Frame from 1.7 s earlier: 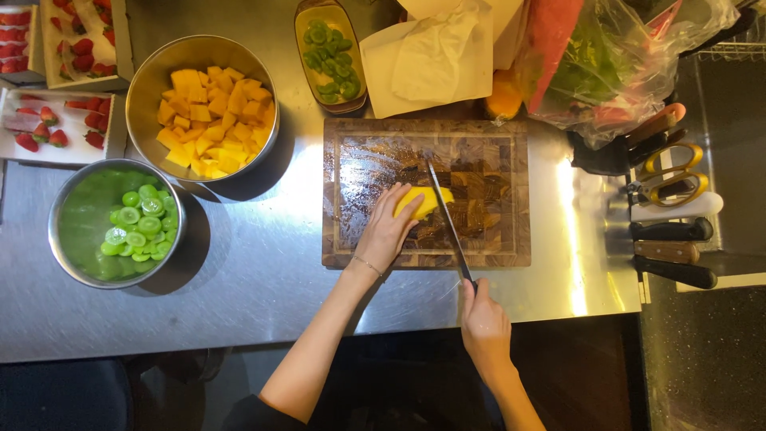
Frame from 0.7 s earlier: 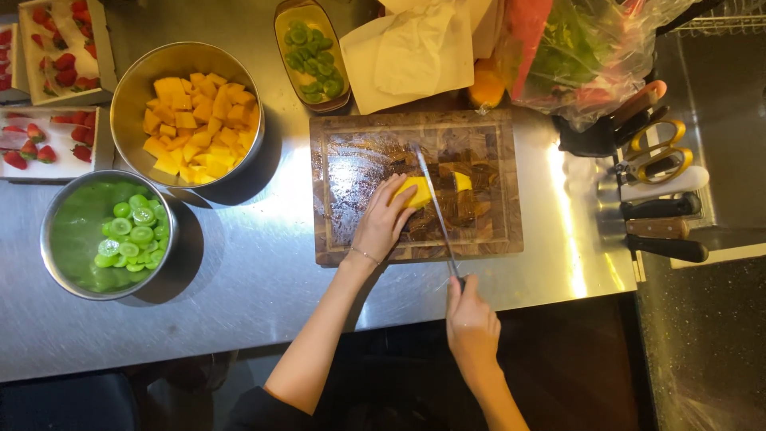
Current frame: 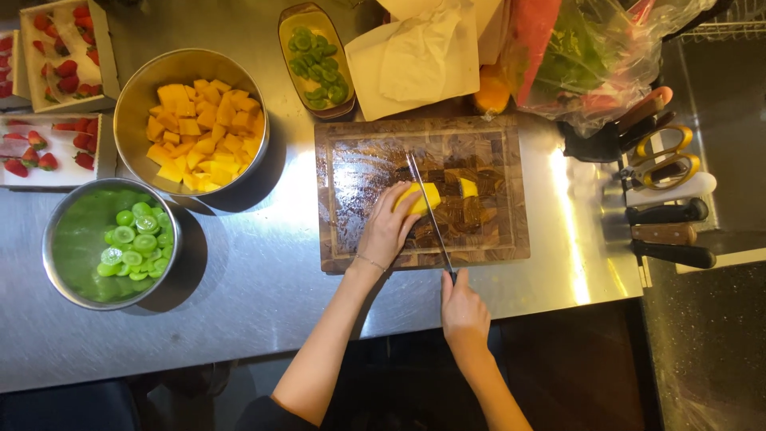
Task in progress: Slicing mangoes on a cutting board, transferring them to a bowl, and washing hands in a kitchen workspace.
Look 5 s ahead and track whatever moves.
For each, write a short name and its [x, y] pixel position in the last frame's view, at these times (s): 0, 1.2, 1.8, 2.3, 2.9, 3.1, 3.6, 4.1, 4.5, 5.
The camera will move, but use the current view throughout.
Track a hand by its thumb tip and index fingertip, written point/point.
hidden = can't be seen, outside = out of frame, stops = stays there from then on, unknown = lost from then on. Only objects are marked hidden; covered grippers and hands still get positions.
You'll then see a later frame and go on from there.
serrated knife with black handle: [437, 232] [431, 251] [429, 249] [429, 248] [429, 249] [430, 249] [424, 246] [439, 254] [438, 259] [432, 258]
peeled mango piece: [419, 198] [412, 197] [411, 196] [412, 197] [412, 197] [412, 197] [410, 196] [401, 198] stops
left hand: [418, 218]/[420, 194] [406, 214]/[405, 192] [405, 214]/[404, 191] [404, 215]/[405, 193] [402, 211]/[403, 189] [403, 211]/[403, 189] [403, 211]/[403, 190] [411, 206]/[400, 184] [394, 216]/[390, 197] [392, 217]/[397, 199]
right hand: [445, 274]/[459, 282] [437, 297]/[452, 302] [436, 297]/[453, 300] [436, 298]/[453, 305] [436, 298]/[451, 307] [436, 299]/[452, 305] [431, 292]/[446, 302] [444, 302]/[456, 304] [447, 303]/[463, 305] [442, 302]/[458, 310]

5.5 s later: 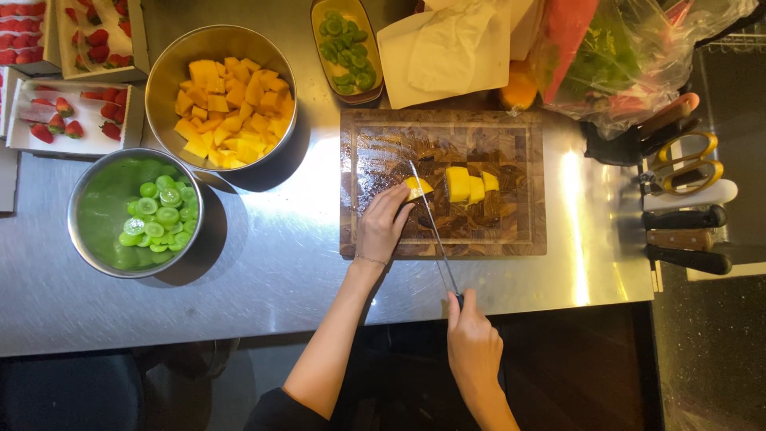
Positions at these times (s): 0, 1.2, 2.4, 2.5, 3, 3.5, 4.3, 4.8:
serrated knife with black handle: [442, 249] [431, 253] [469, 246] [467, 246] [468, 250] [463, 250] [492, 253] [492, 261]
peeled mango piece: [415, 188] [420, 187] [448, 185] [448, 185] [445, 188] [448, 186] [465, 196] [480, 200]
left hand: [411, 206]/[407, 188] [407, 206]/[410, 190] [441, 201]/[446, 184] [440, 201]/[446, 183] [443, 204]/[437, 181] [440, 201]/[440, 186] [474, 216]/[478, 184] [474, 215]/[473, 194]
right hand: [450, 297]/[465, 300] [438, 293]/[452, 300] [477, 292]/[490, 303] [475, 288]/[489, 299] [477, 299]/[490, 303] [471, 296]/[484, 306] [500, 301]/[508, 308] [498, 309]/[511, 319]

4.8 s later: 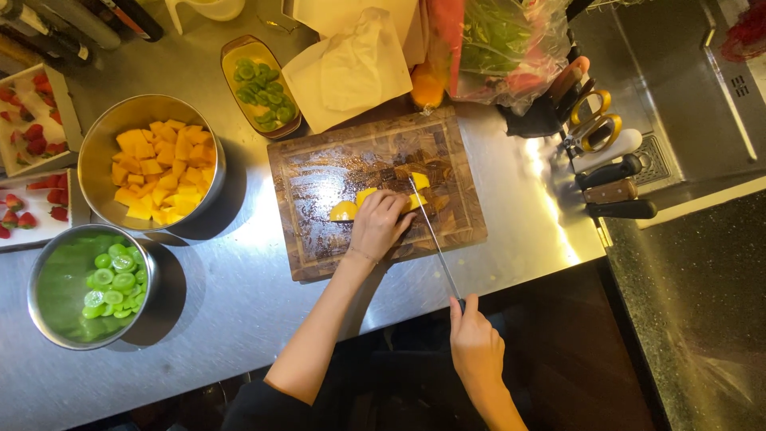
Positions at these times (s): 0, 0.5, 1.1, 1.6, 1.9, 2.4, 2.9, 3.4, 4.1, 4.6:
serrated knife with black handle: [442, 257] [438, 258] [448, 187] [434, 180] [443, 184] stops
peeled mango piece: [413, 202] [413, 201] [410, 208] [410, 208] [410, 208] [400, 207] [339, 195] [277, 183] hidden hidden
cut mango chunks: [365, 196] [365, 196] [365, 196] [365, 196] [365, 196] [365, 196] [365, 196] [365, 196] [356, 213] [382, 261]
left hand: [411, 217]/[405, 198] [408, 213]/[406, 203] [423, 255]/[416, 244] [359, 231]/[342, 212] [378, 245]/[360, 220] [374, 260]/[388, 255] [358, 234]/[363, 227] [162, 152]/[137, 145] [398, 232]/[393, 205] [392, 270]/[395, 248]
right hand: [452, 302]/[468, 309] [447, 299]/[465, 305] [478, 229]/[493, 213] [471, 232]/[475, 215] [463, 248]/[465, 235] [390, 231]/[395, 205] [414, 264]/[402, 245] [274, 190]/[268, 173] [413, 213]/[412, 191] [431, 265]/[414, 250]

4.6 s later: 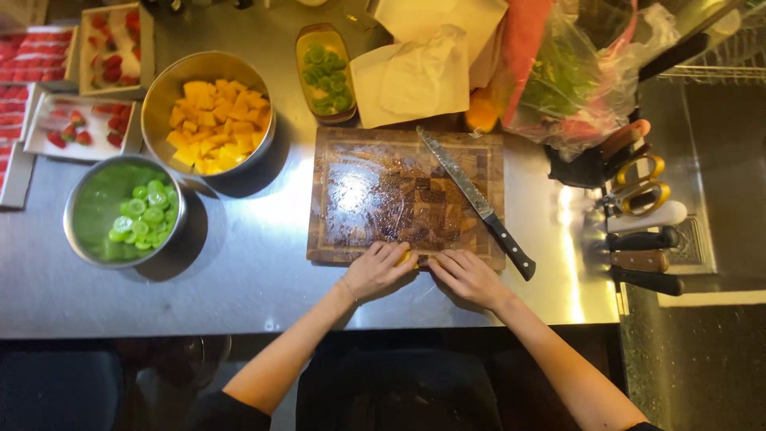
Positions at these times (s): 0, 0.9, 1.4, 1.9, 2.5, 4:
left hand: [406, 273]/[415, 253] [226, 118]/[210, 111] [224, 176]/[231, 166] [197, 164]/[204, 148] outside [641, 204]/[651, 217]
right hand: [445, 278]/[433, 259] [246, 126]/[249, 108] [357, 272]/[345, 251] [249, 156]/[241, 130] outside [664, 204]/[646, 212]

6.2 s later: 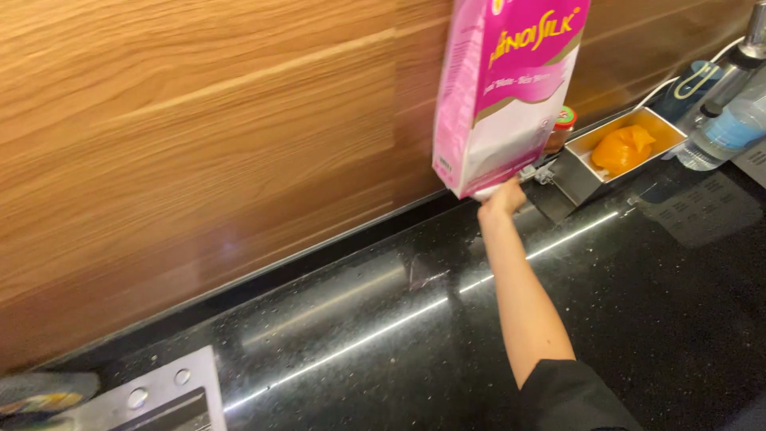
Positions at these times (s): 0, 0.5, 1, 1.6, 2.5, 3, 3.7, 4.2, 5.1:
white paper towel: [488, 192] [488, 177] [342, 363] outside outside hidden hidden hidden hidden
right hand: [518, 179]/[495, 168] [520, 143]/[489, 131] [376, 353]/[345, 348] outside outside outside unknown

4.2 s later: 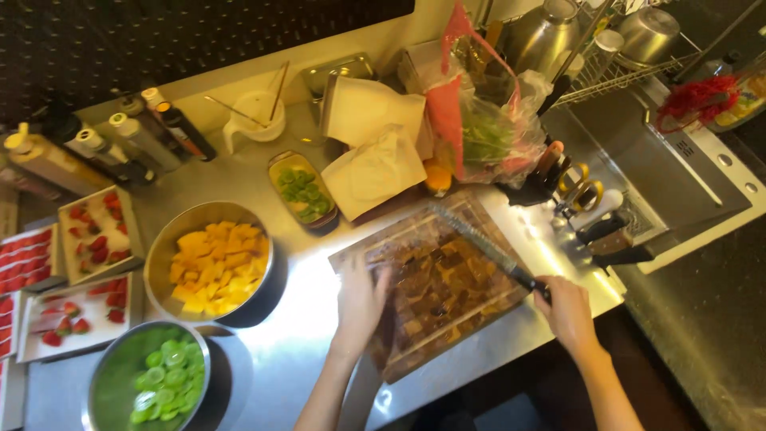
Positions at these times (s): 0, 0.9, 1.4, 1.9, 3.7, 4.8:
serrated knife with black handle: [497, 256] [525, 227] [525, 227] [525, 227] [525, 227] [360, 224]
whole yellow mango: hidden [432, 203] [366, 242] [426, 261] [567, 421] [370, 195]
clear plastic wrap: hidden [439, 206] [374, 248] [446, 268] hidden hidden
left hand: [392, 268]/[371, 261] [416, 206]/[438, 212] [362, 249]/[385, 237] [403, 248]/[440, 246] [556, 382]/[575, 358] [331, 177]/[359, 163]
right hand: [533, 291]/[537, 277] [468, 210]/[452, 196] [397, 255]/[399, 244] [474, 277]/[475, 257] unknown

